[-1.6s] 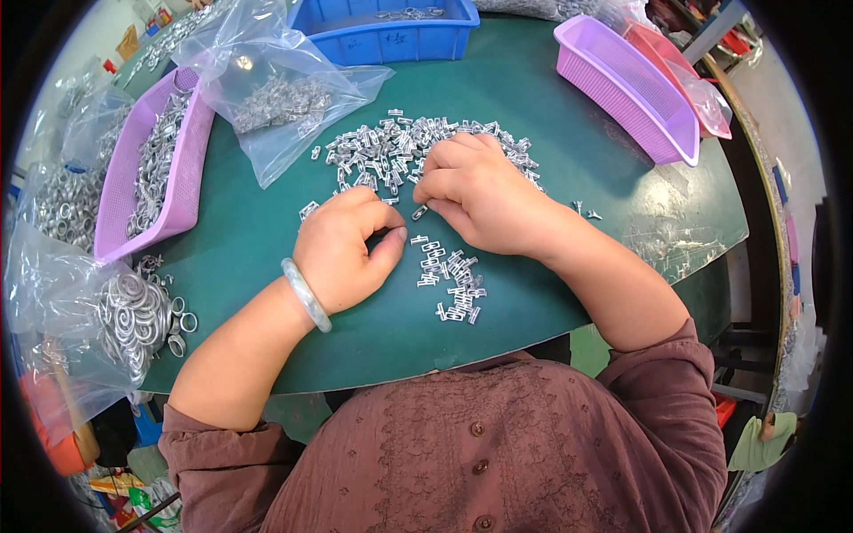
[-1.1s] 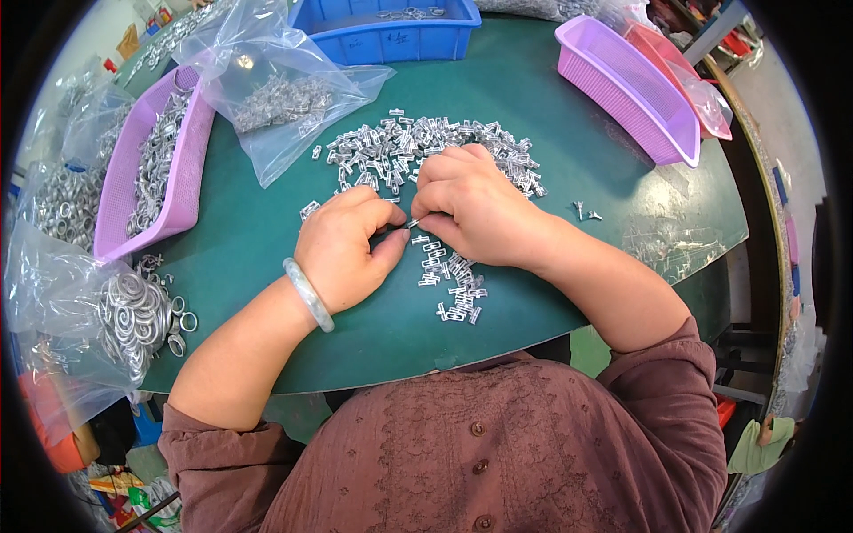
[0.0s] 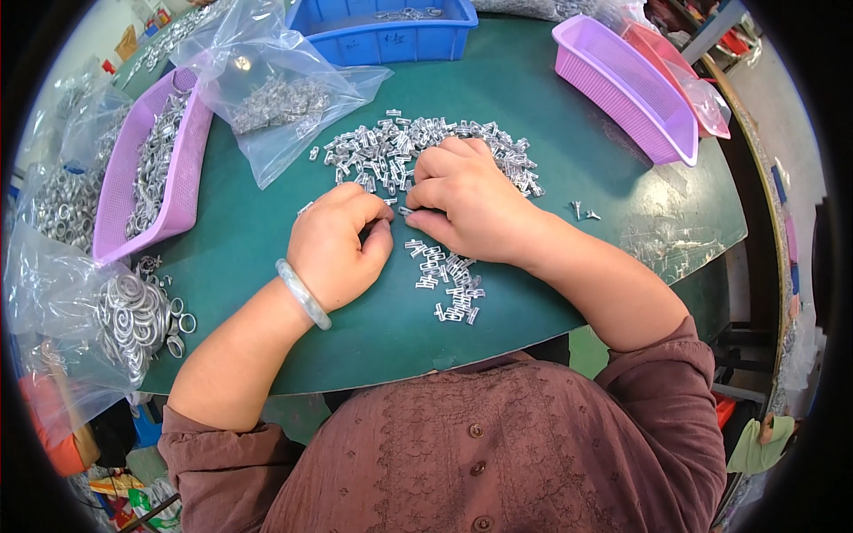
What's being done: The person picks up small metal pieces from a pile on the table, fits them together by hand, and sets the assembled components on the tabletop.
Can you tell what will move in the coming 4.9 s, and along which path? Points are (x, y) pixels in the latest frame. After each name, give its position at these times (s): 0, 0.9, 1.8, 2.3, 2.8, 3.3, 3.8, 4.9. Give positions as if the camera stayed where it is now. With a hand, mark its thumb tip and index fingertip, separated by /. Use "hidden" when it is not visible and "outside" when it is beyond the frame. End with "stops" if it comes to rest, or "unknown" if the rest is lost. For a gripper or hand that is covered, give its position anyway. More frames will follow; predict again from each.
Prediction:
small silver metal clasp: (405, 212) (414, 234) hidden hidden hidden hidden hidden hidden
small silver metal clasp: hidden (418, 195) (410, 225) hidden hidden hidden hidden hidden
small silver metal clasp: hidden hidden hidden (403, 212) (402, 224) (419, 238) (420, 229) (420, 229)
small silver metal clasp: hidden hidden hidden hidden hidden (408, 193) (413, 209) (406, 219)
left hand: (377, 224)/(385, 217) (394, 239)/(400, 232) (394, 238)/(397, 222) (394, 244)/(398, 233) (390, 235)/(390, 222) (397, 242)/(406, 232) (383, 228)/(398, 213) (395, 228)/(396, 220)
right hand: (417, 221)/(419, 213) (426, 202)/(426, 193) (424, 227)/(425, 225) (416, 211)/(410, 207) (417, 224)/(416, 222) (424, 198)/(419, 193) (429, 215)/(432, 208) (421, 214)/(419, 217)

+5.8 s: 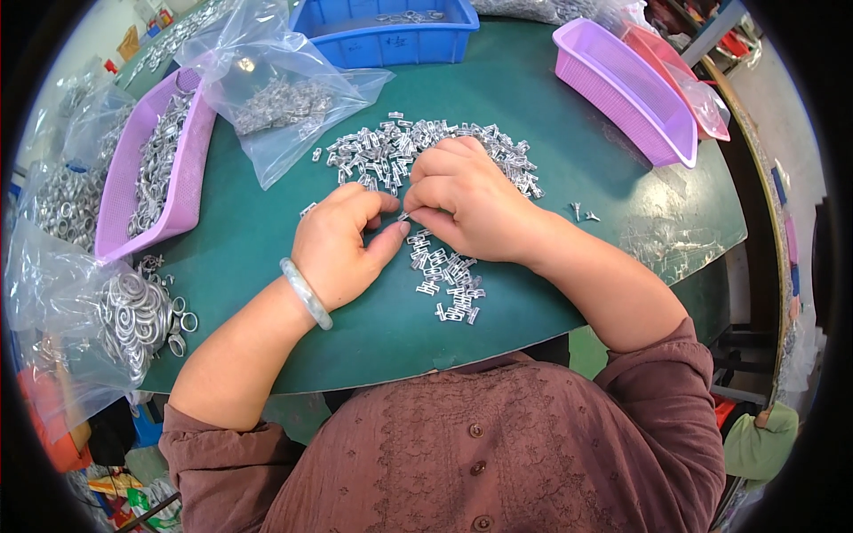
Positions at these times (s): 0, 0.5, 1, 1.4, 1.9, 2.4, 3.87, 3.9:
small silver metal clasp: (403, 216) (418, 233) (423, 232) hidden hidden hidden hidden hidden
small silver metal clasp: hidden hidden (412, 211) (407, 220) (407, 227) hidden hidden hidden
small silver metal clasp: hidden hidden hidden hidden (433, 190) (413, 206) (408, 224) (408, 226)
right hand: (417, 214)/(417, 214) (432, 187)/(425, 179) (424, 209)/(424, 208) (420, 220)/(412, 211) (440, 197)/(428, 185) (423, 213)/(420, 203) (434, 209)/(430, 205) (434, 209)/(430, 205)

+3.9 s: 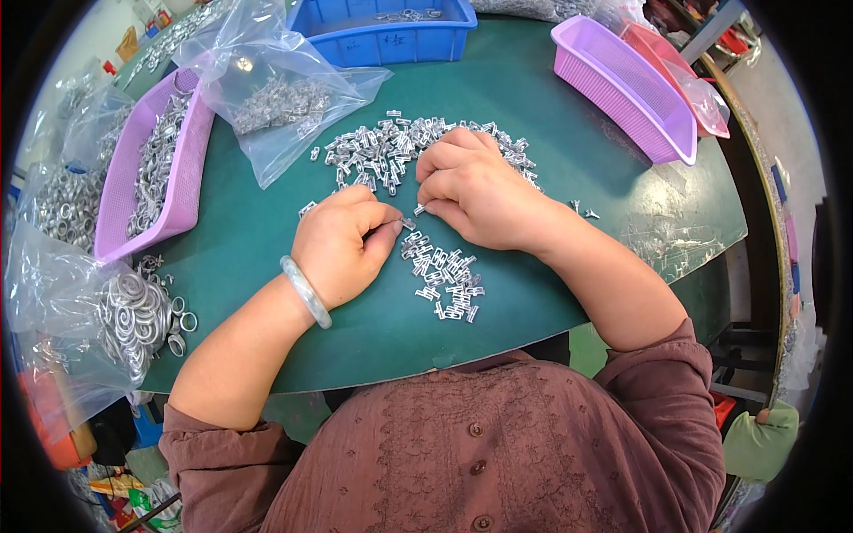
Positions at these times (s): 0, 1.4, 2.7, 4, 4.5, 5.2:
small silver metal clasp: (418, 209) (408, 233) hidden hidden hidden hidden
small silver metal clasp: hidden hidden hidden hidden (435, 184) (407, 215)
right hand: (433, 207)/(430, 203) (428, 209)/(429, 207) (446, 182)/(433, 183) (426, 218)/(422, 212) (442, 192)/(437, 186) (421, 222)/(418, 212)

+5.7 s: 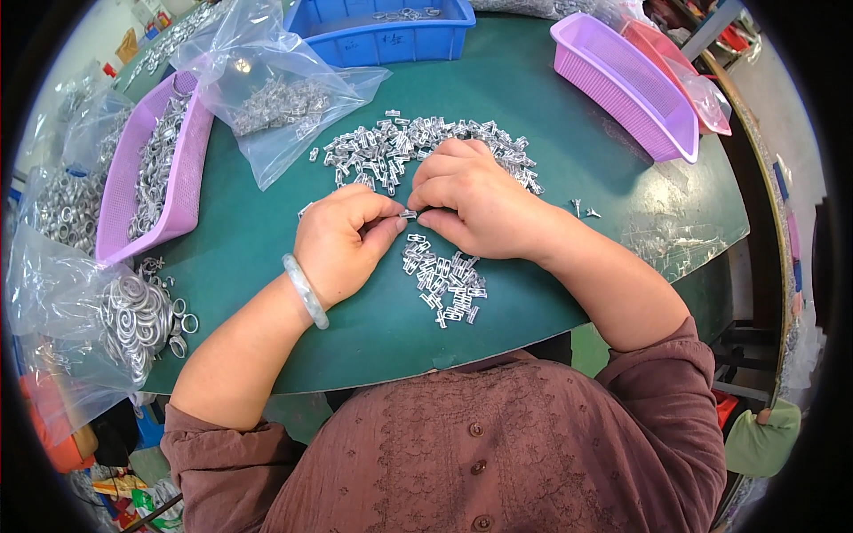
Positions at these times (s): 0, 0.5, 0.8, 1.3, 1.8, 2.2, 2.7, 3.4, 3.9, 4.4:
small silver metal clasp: (408, 215) (406, 216) (408, 217) (427, 245) hidden hidden hidden hidden hidden hidden
small silver metal clasp: hidden hidden hidden hidden (430, 204) (428, 214) (420, 218) (410, 222) (415, 230) (414, 230)
left hand: (399, 225)/(397, 215) (402, 231)/(395, 225) (400, 231)/(393, 223) (405, 245)/(412, 235) (389, 223)/(396, 215) (392, 225)/(395, 217) (397, 229)/(396, 219) (398, 232)/(398, 225) (398, 236)/(404, 225) (399, 225)/(396, 220)
right hand: (426, 219)/(418, 213) (422, 217)/(423, 215) (441, 190)/(437, 180) (453, 174)/(435, 169) (446, 194)/(429, 196) (436, 207)/(432, 209) (432, 216)/(429, 214) (435, 198)/(429, 192) (430, 200)/(422, 197) (425, 204)/(424, 205)

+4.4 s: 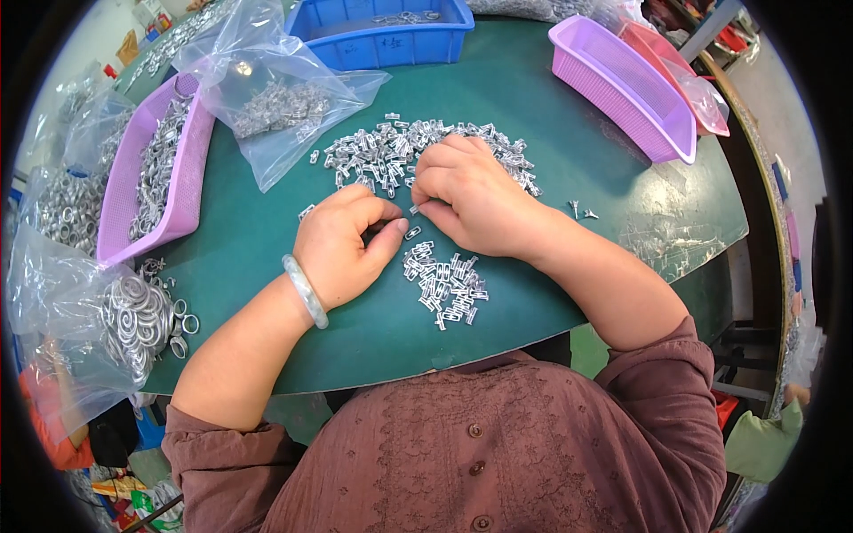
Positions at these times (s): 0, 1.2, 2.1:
small silver metal clasp: (413, 209) (407, 215) (414, 229)
right hand: (424, 206)/(423, 207) (420, 220)/(420, 212) (431, 192)/(428, 186)

